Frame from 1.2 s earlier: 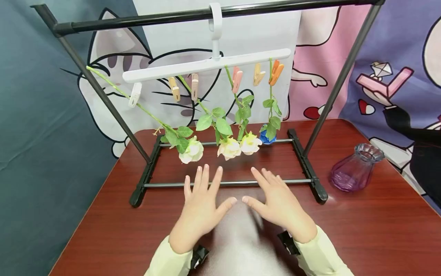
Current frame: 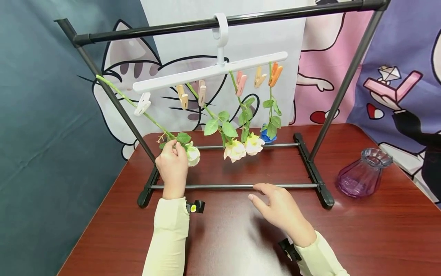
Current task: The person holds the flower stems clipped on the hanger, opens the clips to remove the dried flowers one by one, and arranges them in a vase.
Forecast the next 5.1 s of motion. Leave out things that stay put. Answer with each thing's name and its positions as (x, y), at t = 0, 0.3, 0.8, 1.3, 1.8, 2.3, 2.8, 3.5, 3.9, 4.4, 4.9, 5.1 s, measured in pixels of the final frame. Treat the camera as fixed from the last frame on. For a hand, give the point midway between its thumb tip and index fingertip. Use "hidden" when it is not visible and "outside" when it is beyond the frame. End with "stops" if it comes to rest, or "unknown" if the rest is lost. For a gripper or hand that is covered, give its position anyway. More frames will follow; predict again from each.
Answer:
cream-white rose with long stem: (172, 138) (170, 135) (173, 125) (185, 115) (187, 112) (187, 112) (177, 122) (179, 126) (180, 125) (184, 128) (185, 134) (184, 138)
left hand: (175, 141) (171, 141) (176, 134) (188, 130) (188, 139) (182, 139) (183, 136) (185, 136) (189, 129) (192, 134) (197, 140) (199, 141)
right hand: (252, 194) (250, 192) (246, 191) (248, 191) (254, 179) (253, 180) (250, 183) (251, 185) (251, 185) (248, 179) (193, 126) (162, 114)

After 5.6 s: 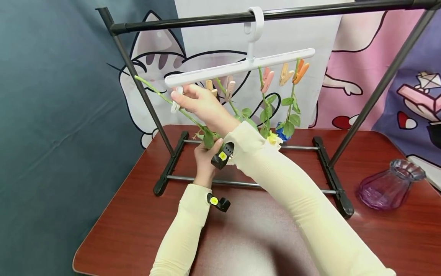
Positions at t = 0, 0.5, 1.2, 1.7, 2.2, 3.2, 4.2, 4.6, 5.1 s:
cream-white rose with long stem: (206, 131) (204, 136) (196, 158) (211, 164) (228, 177) (238, 190) (250, 193) (285, 178) (343, 144)
left hand: (220, 140) (219, 146) (215, 166) (222, 177) (225, 187) (222, 190) (232, 196) (230, 197) (231, 199)
right hand: (172, 96) (175, 95) (172, 95) (188, 106) (251, 126) (285, 195) (296, 201) (327, 191) (380, 174)

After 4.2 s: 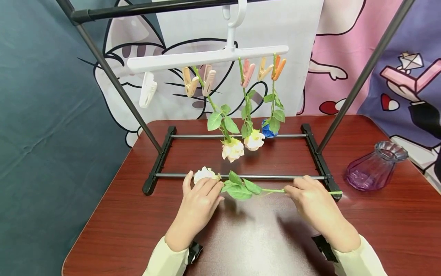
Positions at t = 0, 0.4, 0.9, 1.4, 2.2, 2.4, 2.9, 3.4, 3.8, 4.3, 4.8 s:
cream-white rose with long stem: (238, 189) (273, 169) (328, 131) (383, 104) (414, 96) (409, 95) (409, 104) (378, 113) (386, 119) stops
left hand: (221, 192) (219, 193) (220, 196) (220, 199) (220, 201) (221, 201) (221, 202) (218, 186) (207, 146) (213, 136) (218, 130)
right hand: (285, 193) (316, 180) (367, 160) (391, 140) (395, 128) (392, 132) (389, 141) (385, 152) (390, 154) stops

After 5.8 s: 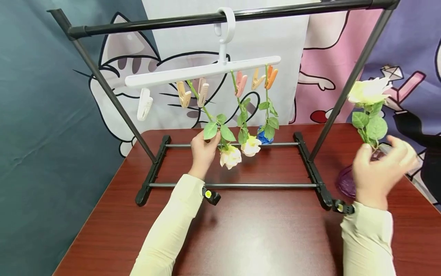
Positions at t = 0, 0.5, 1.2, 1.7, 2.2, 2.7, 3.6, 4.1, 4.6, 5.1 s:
pale peach rose with leafy stem: (220, 131) (221, 132) (221, 134) (222, 134) (223, 134) (218, 139) (216, 152) (220, 156) (220, 162) (219, 166)
dusty beige-pink clothes clip: (203, 92) (203, 92) (205, 94) (204, 95) (206, 95) (206, 95) (197, 78) stops
left hand: (219, 132) (219, 134) (221, 137) (223, 136) (224, 137) (219, 143) (213, 156) (215, 166) (213, 169) (209, 170)
right hand: (382, 142) (256, 110) (203, 89) (203, 88) (204, 90) (204, 88) (210, 85) (251, 84) (279, 95) (241, 150)

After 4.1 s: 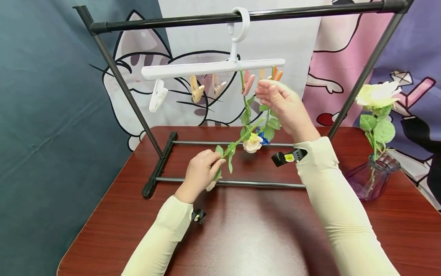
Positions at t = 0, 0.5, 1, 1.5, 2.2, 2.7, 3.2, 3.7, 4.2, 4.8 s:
pale peach rose with leafy stem: (229, 152) (228, 158) (229, 161) (230, 161) (234, 161) (239, 163) (247, 156) (303, 134) (422, 112) (427, 128)
left hand: (222, 162) (220, 165) (217, 166) (218, 165) (222, 165) (229, 166) (219, 153) (217, 151) (220, 155) (224, 159)
right hand: (262, 83) (290, 94) (250, 147) (246, 161) (245, 164) (253, 163) (276, 157) (331, 143) (408, 126) (421, 132)

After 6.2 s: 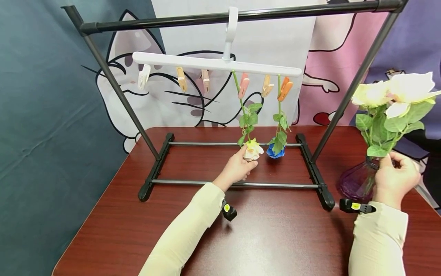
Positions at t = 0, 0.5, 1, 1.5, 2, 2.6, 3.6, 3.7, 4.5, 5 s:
white rose with yellow base: (247, 120) (246, 120) (245, 117) (243, 116) (245, 117) (249, 116) (252, 116) (251, 112) (252, 127) (252, 129)
left hand: (253, 153) (253, 148) (251, 142) (250, 139) (251, 138) (253, 136) (260, 142) (261, 142) (261, 145) (263, 145)
right hand: (388, 151) (387, 153) (384, 153) (384, 154) (385, 155) (388, 161) (248, 102) (245, 98) (243, 83) (244, 83)

